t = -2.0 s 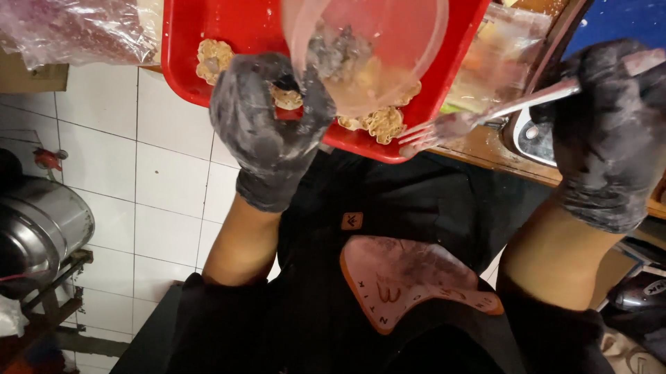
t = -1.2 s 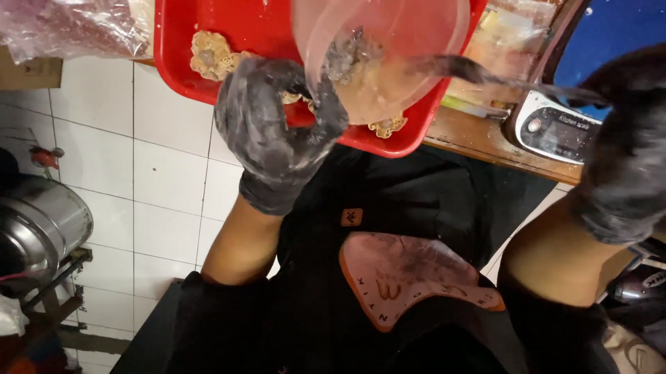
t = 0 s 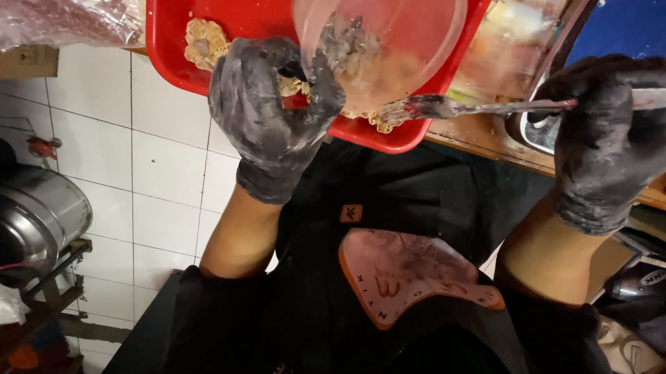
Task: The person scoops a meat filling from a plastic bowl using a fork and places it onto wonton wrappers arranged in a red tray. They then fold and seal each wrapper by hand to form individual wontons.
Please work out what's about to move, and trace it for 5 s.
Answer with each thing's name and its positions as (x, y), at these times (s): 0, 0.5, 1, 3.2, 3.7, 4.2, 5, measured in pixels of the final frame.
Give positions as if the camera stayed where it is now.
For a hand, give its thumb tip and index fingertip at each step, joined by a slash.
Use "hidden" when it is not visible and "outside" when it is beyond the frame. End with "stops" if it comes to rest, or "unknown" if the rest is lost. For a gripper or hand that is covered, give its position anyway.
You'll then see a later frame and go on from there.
translucent plastic bowl of filling: (380, 36) (371, 37) (387, 40) (372, 49) (368, 52) (369, 50) (401, 58)
metal fork: (512, 107) (513, 108) (518, 109) hidden hidden (540, 116) (491, 119)
left hand: (316, 60)/(270, 48) (306, 68)/(251, 58) (325, 75)/(272, 64) (307, 74)/(252, 71) (300, 69)/(258, 63) (298, 67)/(261, 64) (323, 83)/(276, 70)
right hand: (609, 78)/(582, 83) (583, 82)/(573, 88) (610, 88)/(587, 93) unknown

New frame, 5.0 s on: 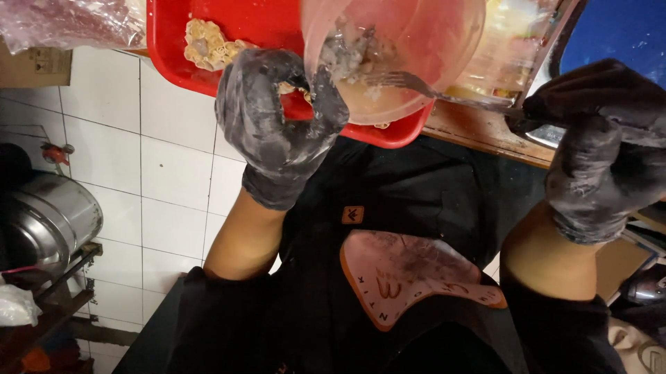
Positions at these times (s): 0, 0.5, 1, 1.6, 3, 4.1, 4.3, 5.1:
translucent plastic bowl of filling: (391, 46) (358, 30) (328, 28) (348, 29) (320, 23) (282, 27) (280, 32) (273, 36)
metal fork: (484, 106) (465, 77) (493, 62) (482, 77) (482, 70) hidden hidden hidden
left hand: (316, 74)/(266, 59) (298, 52)/(242, 42) (251, 49)/(235, 55) (274, 60)/(255, 64) (251, 29)/(193, 24) (195, 21)/(140, 1) (196, 24)/(145, 8) (185, 19)/(169, 17)
right hand: (598, 121)/(552, 111) (548, 49)/(527, 63) (613, 31)/(585, 39) (603, 68)/(549, 66) (592, 37)/(563, 58) (376, 117)/(372, 103) (375, 119)/(339, 110) (399, 107)/(379, 102)

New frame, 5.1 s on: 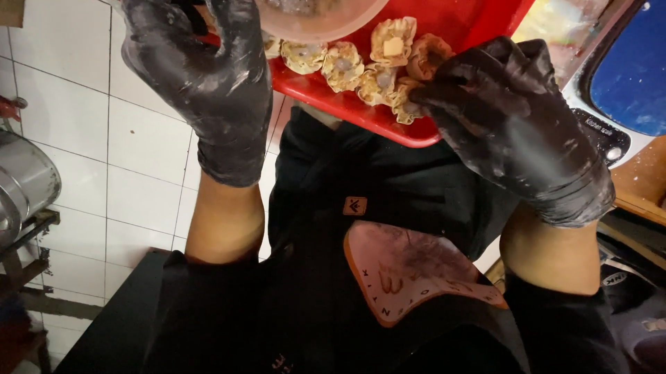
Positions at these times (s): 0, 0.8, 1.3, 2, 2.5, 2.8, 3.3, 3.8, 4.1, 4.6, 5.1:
translucent plastic bowl of filling: (315, 7) (335, 10) (339, 12) (325, 15) (313, 17) (310, 16) (308, 15) (308, 13) (312, 13) (302, 12) (283, 12)
metal fork: hidden (556, 1) (558, 3) hidden hidden hidden hidden outside outside outside hidden
right hand: (432, 105)/(413, 96) (455, 104)/(419, 92) (477, 102)/(434, 88) (389, 90)/(362, 69) (375, 89)/(336, 66) (374, 87)/(343, 66) (396, 92)/(339, 64) (388, 84)/(338, 59) (382, 83)/(339, 64) (368, 84)/(336, 72) (348, 65)/(302, 37)

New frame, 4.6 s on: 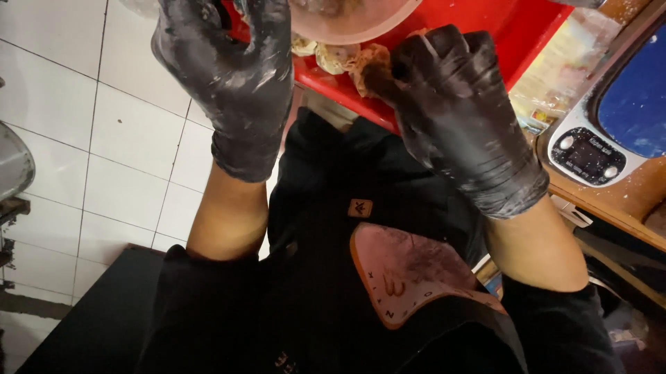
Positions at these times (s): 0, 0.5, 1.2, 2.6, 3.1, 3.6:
translucent plastic bowl of filling: (349, 9) (333, 8) (332, 6) (325, 5) outside outside
right hand: (400, 86)/(370, 72) (384, 66)/(345, 34) (372, 74)/(333, 54) (345, 66)/(325, 34) (327, 60)/(283, 20) (297, 48)/(275, 7)

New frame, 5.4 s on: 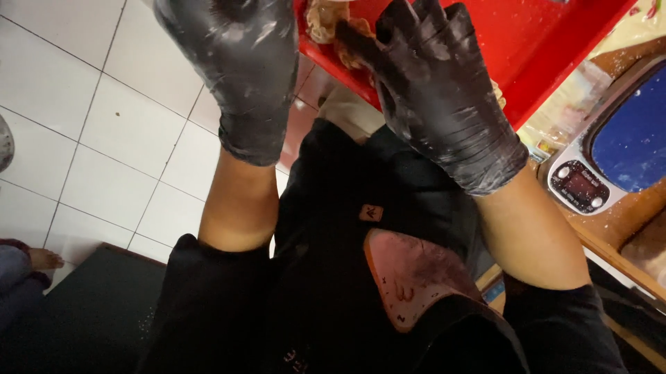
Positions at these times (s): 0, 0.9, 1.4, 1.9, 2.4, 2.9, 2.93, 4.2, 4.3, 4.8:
translucent plastic bowl of filling: hidden outside outside outside outside outside outside (401, 2) stops
left hand: outside outside outside/(196, 2) outside/(200, 4) outside outside outside/(214, 1) outside outside/(307, 2) outside
right hand: (376, 58)/(346, 22) (354, 40)/(347, 6) (357, 41)/(334, 6) (349, 34)/(336, 5) (354, 43)/(333, 11) (383, 32)/(348, 7) (397, 29)/(354, 6) (420, 71)/(397, 40) (431, 71)/(391, 52) (463, 81)/(423, 82)

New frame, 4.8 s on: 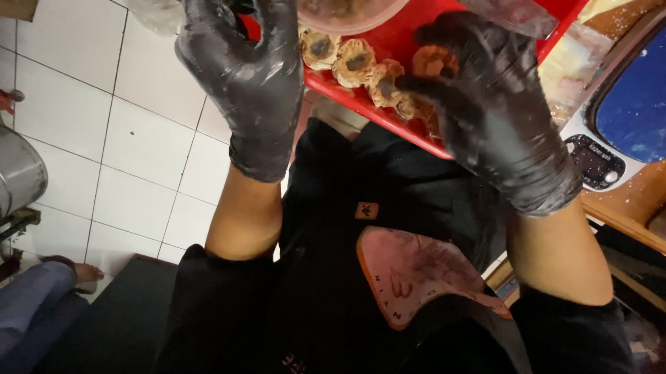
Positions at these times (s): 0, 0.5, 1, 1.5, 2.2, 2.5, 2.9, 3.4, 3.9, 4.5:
translucent plastic bowl of filling: (347, 8) (349, 12) (383, 14) (374, 15) (384, 19) (385, 21) (382, 21) (410, 23) (416, 25) (406, 25)
metal fork: (489, 8) (495, 16) (486, 30) (478, 29) (484, 33) (485, 35) (488, 34) (503, 42) (513, 45) (506, 42)
left hand: outside/(256, 2) outside/(253, 12) outside outside outside outside outside outside outside outside
right hand: (430, 73)/(388, 79) (394, 93)/(382, 77) (488, 116)/(433, 90) (452, 102)/(420, 91) (430, 104)/(427, 73) (417, 99)/(430, 62) (416, 105)/(407, 86) (493, 124)/(462, 107) (476, 121)/(448, 107) (465, 122)/(445, 106)

